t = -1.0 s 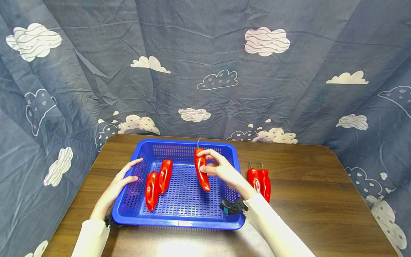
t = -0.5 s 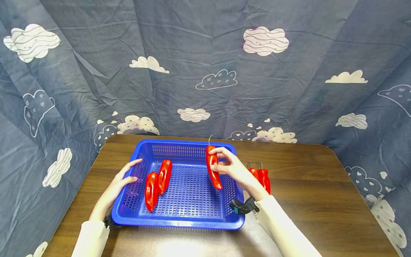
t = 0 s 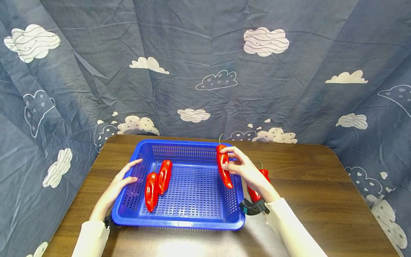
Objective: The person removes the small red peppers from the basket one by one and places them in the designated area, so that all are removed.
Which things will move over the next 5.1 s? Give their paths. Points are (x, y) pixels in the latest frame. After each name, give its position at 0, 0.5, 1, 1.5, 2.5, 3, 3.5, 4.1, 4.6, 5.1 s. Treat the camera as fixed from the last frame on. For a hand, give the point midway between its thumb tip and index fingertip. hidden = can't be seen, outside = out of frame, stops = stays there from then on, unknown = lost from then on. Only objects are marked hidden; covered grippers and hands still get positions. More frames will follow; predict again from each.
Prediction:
red pepper: (224, 166) (234, 167) (242, 168) (250, 170) (265, 177) (272, 182) (275, 185) (277, 189) stops
right hand: (227, 158) (238, 158) (246, 160) (255, 162) (268, 168) (275, 173) (279, 176) (279, 180) (280, 180) (284, 177)

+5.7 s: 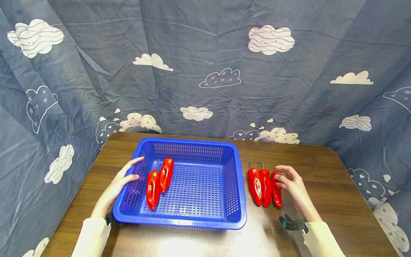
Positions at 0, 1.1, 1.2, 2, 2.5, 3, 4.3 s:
right hand: (280, 170) (253, 161) (250, 160) (227, 157) (215, 158) (204, 161) (179, 167)

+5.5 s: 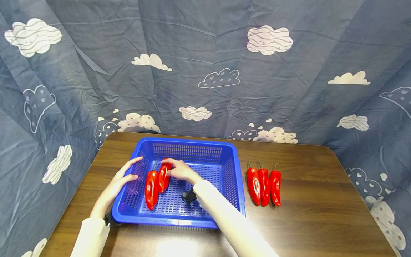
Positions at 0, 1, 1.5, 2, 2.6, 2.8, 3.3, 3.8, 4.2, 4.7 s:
red pepper: (164, 178) (167, 178) (170, 176) (174, 173) (180, 171) (182, 170) (186, 169) (195, 166) (201, 166) (209, 166)
right hand: (171, 168) (171, 169) (172, 168) (174, 166) (179, 164) (181, 163) (186, 161) (196, 157) (203, 157) (211, 156)

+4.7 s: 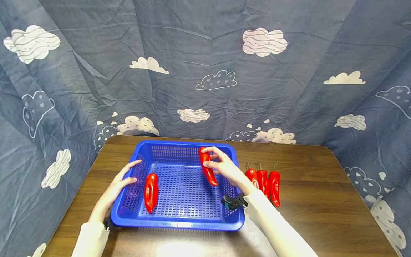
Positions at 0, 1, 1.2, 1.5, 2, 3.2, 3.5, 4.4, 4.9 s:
red pepper: (207, 167) (224, 167) (227, 166) (233, 167) (244, 168) (257, 176) (262, 177) (276, 180) (282, 182)
right hand: (209, 158) (226, 156) (230, 156) (235, 156) (245, 157) (260, 165) (265, 166) (278, 168) (285, 170)

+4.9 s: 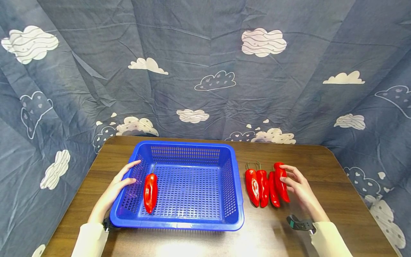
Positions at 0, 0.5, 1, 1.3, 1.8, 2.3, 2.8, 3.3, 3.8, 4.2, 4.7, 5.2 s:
right hand: (284, 170) (288, 173) (288, 175) (288, 176) (290, 177) (293, 174) (289, 168) (277, 163) (261, 160) (249, 158) (232, 157) (213, 160)

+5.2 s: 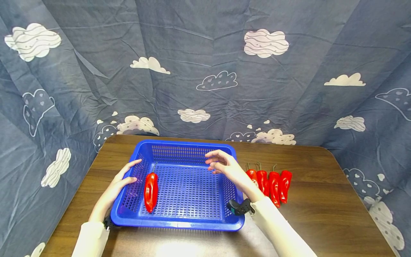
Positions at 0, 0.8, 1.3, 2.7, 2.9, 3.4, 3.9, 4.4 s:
red pepper: (151, 192) (151, 192) (151, 192) (151, 192) (151, 192) (150, 192) (163, 194) (164, 191)
right hand: (214, 160) (190, 166) (179, 169) (160, 184) (158, 185) (158, 187) (161, 188) (164, 187)

